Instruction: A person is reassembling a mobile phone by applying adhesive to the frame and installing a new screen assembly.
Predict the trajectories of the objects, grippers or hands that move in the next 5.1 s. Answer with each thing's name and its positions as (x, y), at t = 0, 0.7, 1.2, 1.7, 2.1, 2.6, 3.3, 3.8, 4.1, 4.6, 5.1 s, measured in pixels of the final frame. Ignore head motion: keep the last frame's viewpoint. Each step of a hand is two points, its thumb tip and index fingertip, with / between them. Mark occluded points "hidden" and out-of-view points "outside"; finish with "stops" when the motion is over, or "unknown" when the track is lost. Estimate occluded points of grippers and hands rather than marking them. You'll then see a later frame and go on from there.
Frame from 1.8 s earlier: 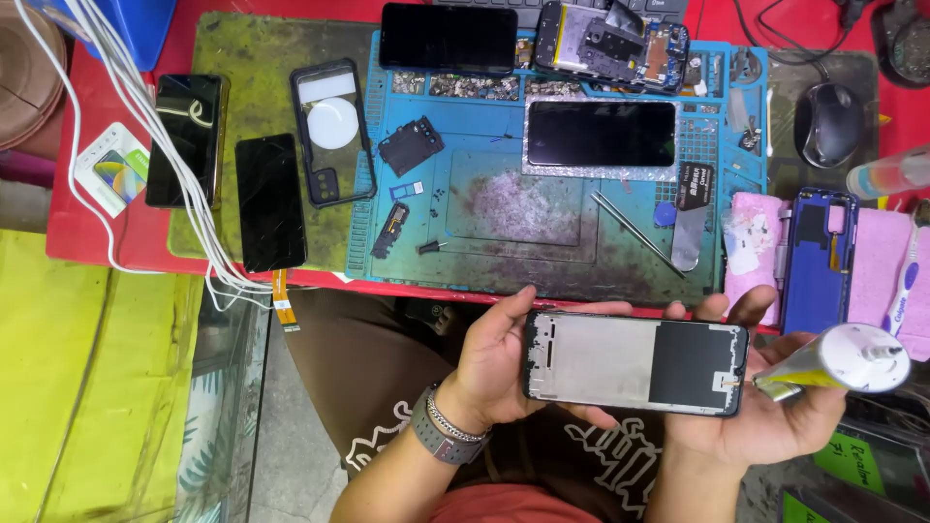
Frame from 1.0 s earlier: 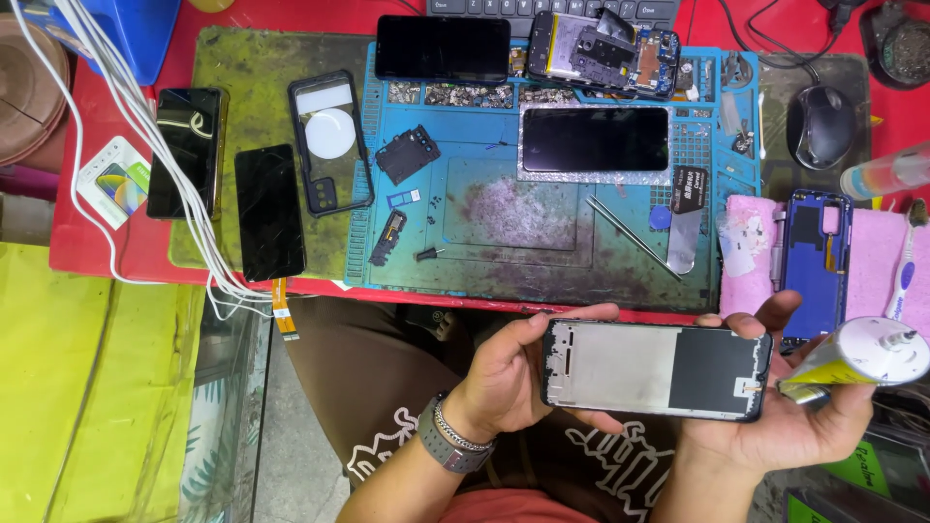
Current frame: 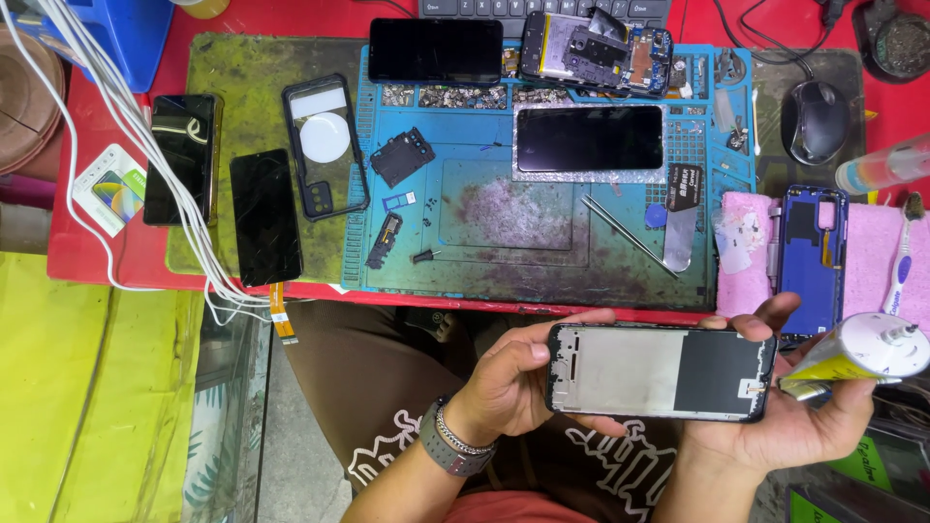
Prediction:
phone frame with silver and black plate: (658, 372) (717, 443) (768, 430) (750, 407) (737, 408) (702, 408) (630, 357) (633, 366) stops
yellow and silver glue tube: (853, 354) outside outside outside outside (917, 408) (671, 383) (669, 373) stops
left hand: (553, 351)/(610, 320) (608, 337)/(651, 338) (753, 313)/(736, 307) (761, 362)/(788, 305) (711, 471)/(723, 339) (642, 436)/(711, 334) (583, 320)/(680, 330) unknown
right hand: (858, 384)/(827, 340) outside/(922, 392) outside outside outside/(925, 393) outside/(894, 366) (667, 396)/(678, 381) (667, 387)/(673, 381) stops

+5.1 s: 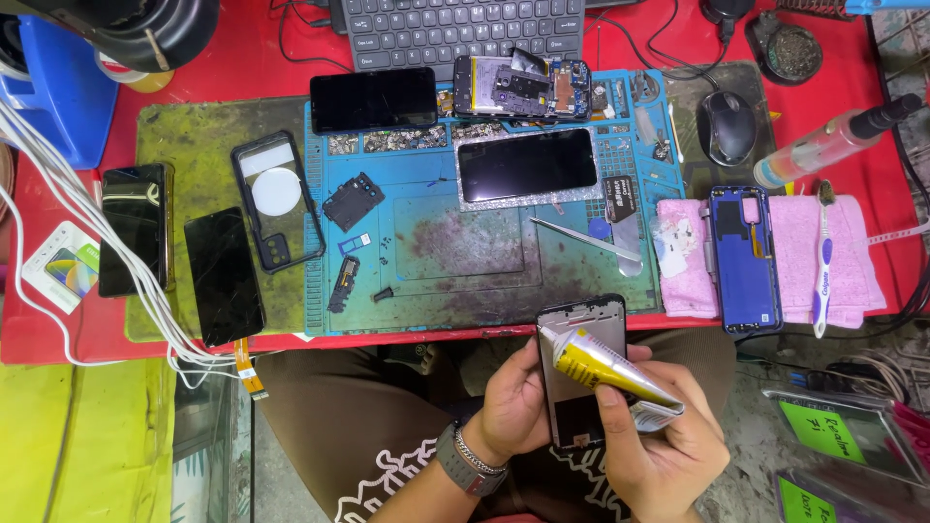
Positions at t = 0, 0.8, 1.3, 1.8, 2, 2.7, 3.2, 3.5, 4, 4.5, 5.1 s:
phone frame with silver and black plate: (584, 372) (583, 370) (582, 368) (581, 366) (581, 366) (578, 363) (577, 362) (575, 361) (573, 358) (571, 353) (567, 351)
yellow and silver glue tube: (609, 372) (607, 373) (608, 375) (606, 374) (605, 374) (605, 374) (603, 379) (603, 380) (601, 380) (597, 383) (594, 384)
left hand: (541, 338)/(617, 331) (538, 336)/(623, 334) (537, 335)/(623, 333) (535, 328)/(621, 329) (537, 328)/(624, 331) (533, 328)/(624, 330) (532, 328)/(624, 330) (531, 327)/(625, 333) (526, 326)/(623, 329) stops

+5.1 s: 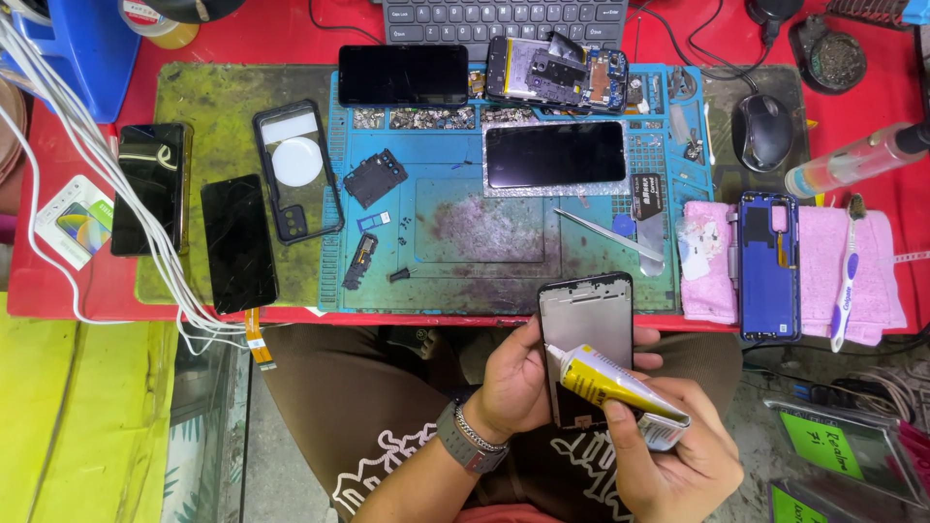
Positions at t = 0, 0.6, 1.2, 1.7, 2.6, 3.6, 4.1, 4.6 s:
phone frame with silver and black plate: (587, 350) (585, 344) (582, 338) (579, 337) (575, 333) (567, 324) (563, 318) (558, 313)
yellow and silver glue tube: (615, 386) (612, 387) (610, 387) (607, 384) (603, 390) (599, 392) stops
left hand: (547, 316)/(643, 326) (539, 309)/(632, 308) (533, 304)/(628, 299) (532, 302)/(630, 302) (527, 300)/(622, 294) (520, 290)/(614, 283) (514, 286)/(609, 277) (515, 284)/(603, 271)
right hand: (617, 396)/(623, 387) (614, 395)/(620, 388) (612, 395)/(618, 388) (607, 395)/(616, 385) (603, 401)/(613, 387) (601, 402)/(609, 390) (597, 401)/(606, 392) (594, 404)/(603, 394)

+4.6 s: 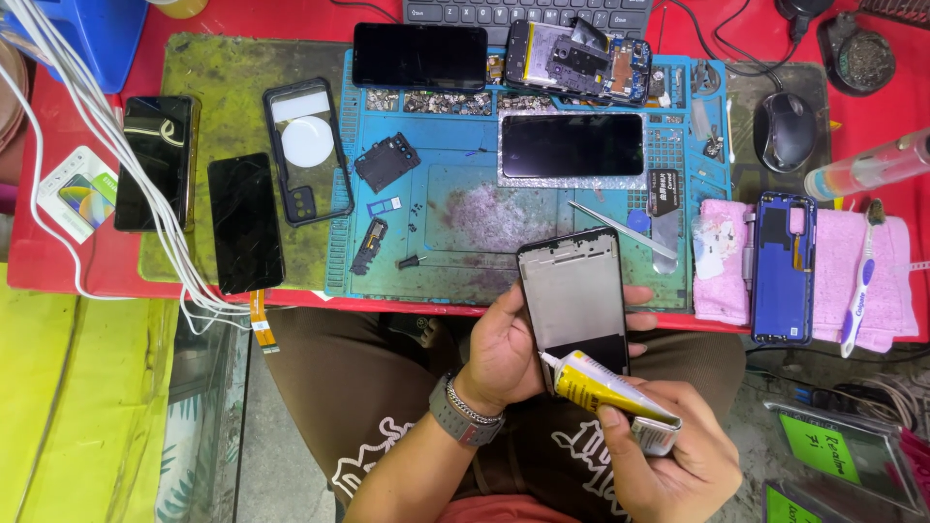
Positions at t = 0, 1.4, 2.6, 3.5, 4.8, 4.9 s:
phone frame with silver and black plate: (574, 309) (565, 299) (553, 292) (546, 285) (537, 279) (536, 278)
left hand: (532, 278)/(622, 268) (521, 267)/(613, 252) (500, 267)/(599, 243) (490, 259)/(588, 232) (478, 256)/(580, 228) (477, 255)/(579, 227)
right hand: (608, 403)/(618, 393) (604, 405)/(614, 397) (597, 411)/(605, 401) (594, 412)/(602, 402) stops

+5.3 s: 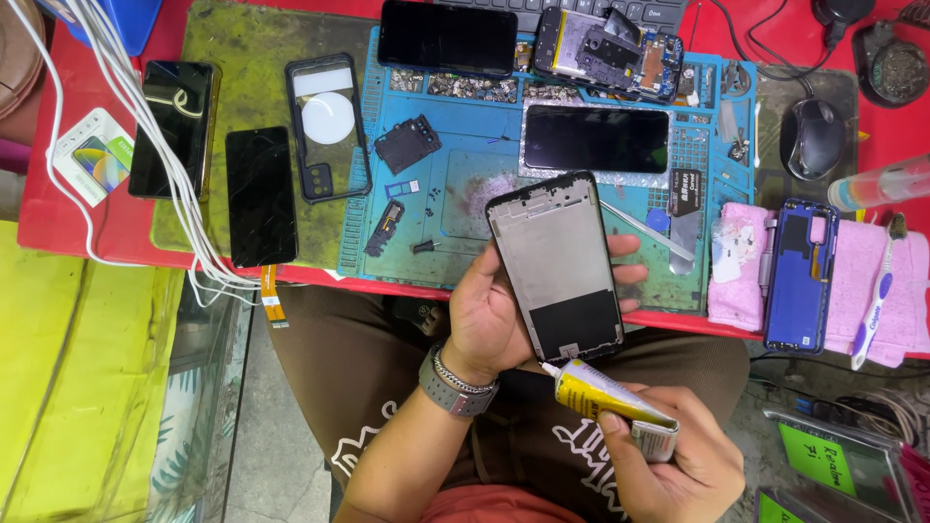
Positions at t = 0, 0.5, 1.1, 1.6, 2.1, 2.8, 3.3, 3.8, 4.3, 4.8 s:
yellow and silver glue tube: (610, 400) (610, 400) (611, 400) (615, 402) (620, 403) (621, 403) (625, 401) (631, 402) stops
right hand: (604, 408)/(613, 403) (605, 410)/(616, 404) (605, 409)/(615, 402) (611, 413)/(619, 408) (614, 414)/(624, 409) (614, 413)/(624, 403) (620, 414)/(629, 406) (626, 413)/(634, 406) (626, 413)/(641, 408) (629, 412)/(642, 405)

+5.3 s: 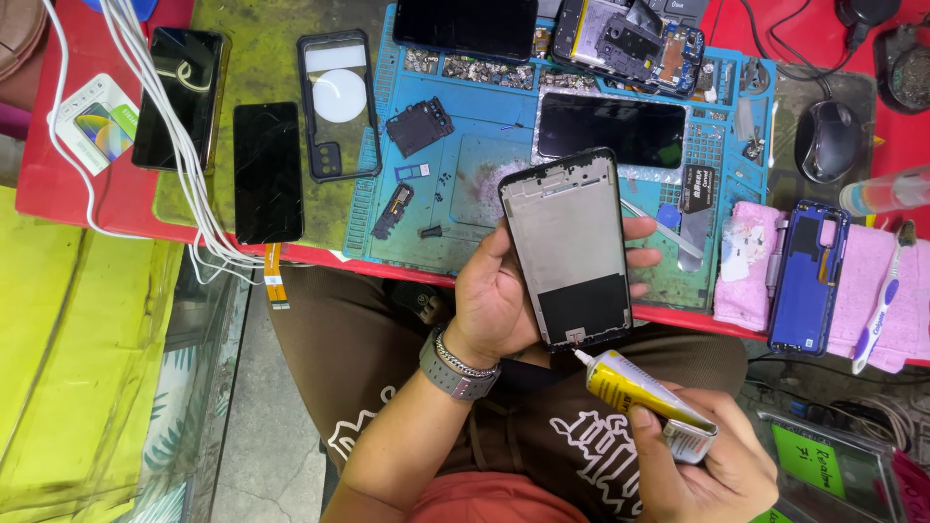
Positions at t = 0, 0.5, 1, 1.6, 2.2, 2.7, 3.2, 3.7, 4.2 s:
phone frame with silver and black plate: (567, 248) (566, 264) (570, 261) (549, 233) stops
yellow and silver glue tube: (645, 397) (714, 421) (731, 409) (706, 395) (721, 371) (651, 342) (642, 364) (640, 369) (652, 374)
small black glue cap: (430, 231) (430, 231) (430, 231) (430, 231) (430, 231) (484, 280) (575, 362) (584, 369) (566, 361)
left hand: (513, 220)/(619, 197) (522, 213)/(600, 208) (549, 207)/(597, 222) (521, 203)/(509, 193) (369, 203)/(372, 182) (467, 276)/(476, 254) (573, 367)/(570, 354) (579, 375)/(576, 362) (567, 360)/(557, 355)
right hand: (637, 407)/(651, 399) (718, 438)/(717, 425) (749, 431)/(735, 397) (721, 415)/(721, 388) (736, 393)/(716, 364) (668, 358)/(653, 331) (659, 380)/(636, 340) (657, 384)/(637, 344) (662, 392)/(652, 356)

